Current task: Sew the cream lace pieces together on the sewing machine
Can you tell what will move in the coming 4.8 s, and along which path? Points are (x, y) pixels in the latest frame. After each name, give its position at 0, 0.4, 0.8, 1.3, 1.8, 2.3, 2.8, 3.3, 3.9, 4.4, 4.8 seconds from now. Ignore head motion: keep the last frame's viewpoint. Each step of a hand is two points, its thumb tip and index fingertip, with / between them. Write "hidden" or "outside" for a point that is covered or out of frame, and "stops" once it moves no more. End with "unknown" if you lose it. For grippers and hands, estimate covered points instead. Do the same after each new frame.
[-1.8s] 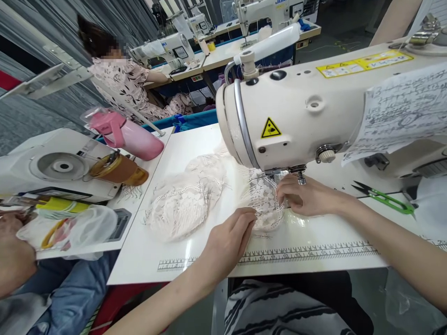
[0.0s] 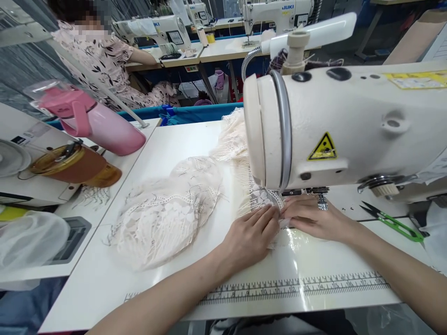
cream lace piece: (262, 203) (264, 201) (257, 198) (257, 195) (258, 194) (258, 194) (256, 191) (255, 191) stops
left hand: (271, 232)/(280, 224) (274, 228)/(283, 219) (267, 228)/(274, 222) (262, 220)/(268, 216) (262, 221)/(271, 205) (272, 224)/(277, 202) (270, 221)/(276, 200) (265, 218)/(273, 210) (260, 216)/(270, 210) (265, 216)/(271, 199) (268, 218)/(273, 200)
right hand: (291, 220)/(283, 219) (294, 213)/(286, 214) (287, 221)/(279, 222) (280, 220)/(274, 220) (284, 213)/(276, 215) (292, 209)/(278, 207) (295, 203)/(278, 204) (282, 212)/(273, 209) (281, 213)/(271, 218) (283, 210)/(274, 212) (286, 207)/(276, 205)

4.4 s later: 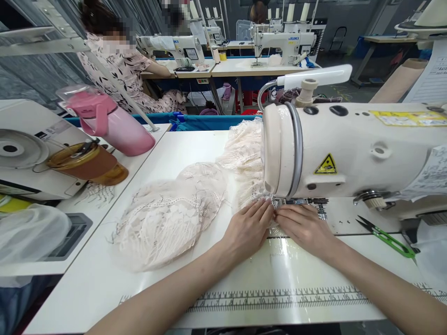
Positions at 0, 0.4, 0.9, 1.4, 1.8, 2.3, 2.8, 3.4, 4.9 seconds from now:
right hand: (284, 219)/(276, 220) (288, 216)/(277, 213) (300, 210)/(284, 212) (288, 218)/(275, 213) (283, 219)/(272, 220) (283, 219)/(272, 219) (289, 215)/(276, 215) (287, 215)/(278, 207) (281, 219)/(275, 202)

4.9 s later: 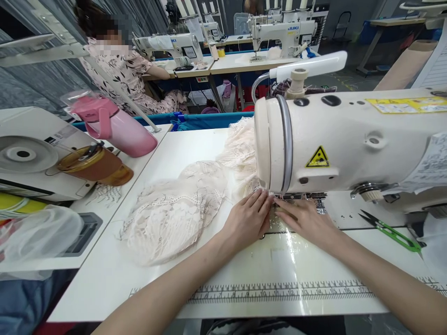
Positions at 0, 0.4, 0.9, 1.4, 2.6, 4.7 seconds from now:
cream lace piece: (163, 222) (163, 222) (163, 222) (161, 222) (264, 224) (262, 214)
right hand: (281, 214)/(275, 198) (289, 202)/(287, 202) (289, 211)/(290, 206) (297, 210)/(286, 204) (295, 210)/(284, 213) (297, 216)/(280, 208)

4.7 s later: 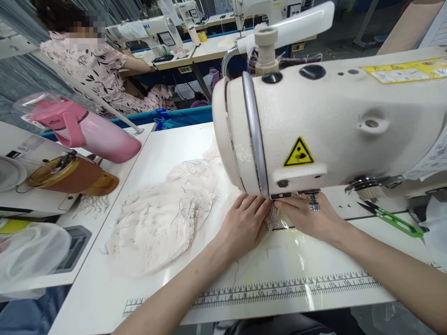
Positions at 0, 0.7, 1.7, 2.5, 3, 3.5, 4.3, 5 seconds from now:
cream lace piece: (255, 212) (254, 208) (248, 204) (250, 195) (251, 195) (251, 194) (249, 191) (247, 191)
left hand: (264, 218)/(273, 200) (264, 217)/(272, 198) (247, 233)/(244, 226) (259, 216)/(272, 206) (254, 216)/(271, 202) (266, 219)/(273, 201) (256, 218)/(269, 206) (261, 217)/(266, 201)
right hand: (293, 211)/(274, 203) (291, 205)/(276, 203) (279, 215)/(272, 217) unknown

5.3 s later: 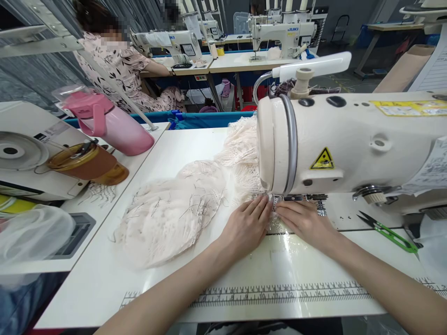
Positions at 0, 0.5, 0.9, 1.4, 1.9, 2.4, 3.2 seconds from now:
left hand: (270, 219)/(272, 204) (270, 222)/(275, 205) (271, 218)/(275, 203) (270, 217)/(273, 213) (262, 219)/(268, 216) (269, 225)/(263, 232) (257, 222)/(273, 206)
right hand: (283, 213)/(276, 212) (287, 211)/(282, 206) (292, 208)/(283, 207) (288, 210)/(281, 206) (282, 219)/(276, 216) (279, 232)/(275, 238) (273, 229)/(268, 236)

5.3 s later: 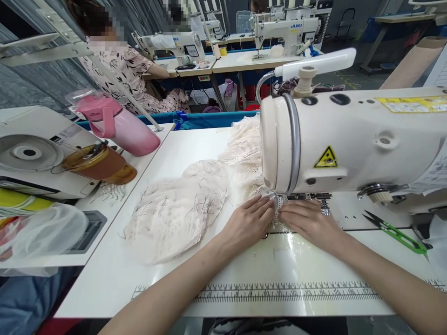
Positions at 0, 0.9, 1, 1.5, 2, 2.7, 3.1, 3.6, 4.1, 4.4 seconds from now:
left hand: (273, 217)/(275, 211) (271, 213)/(276, 202) (272, 215)/(279, 202) (273, 216)/(280, 202) (272, 215)/(279, 205) (274, 213)/(279, 199) (273, 212)/(277, 198) (274, 215)/(278, 199) (196, 222)/(193, 218) (182, 230)/(188, 231)

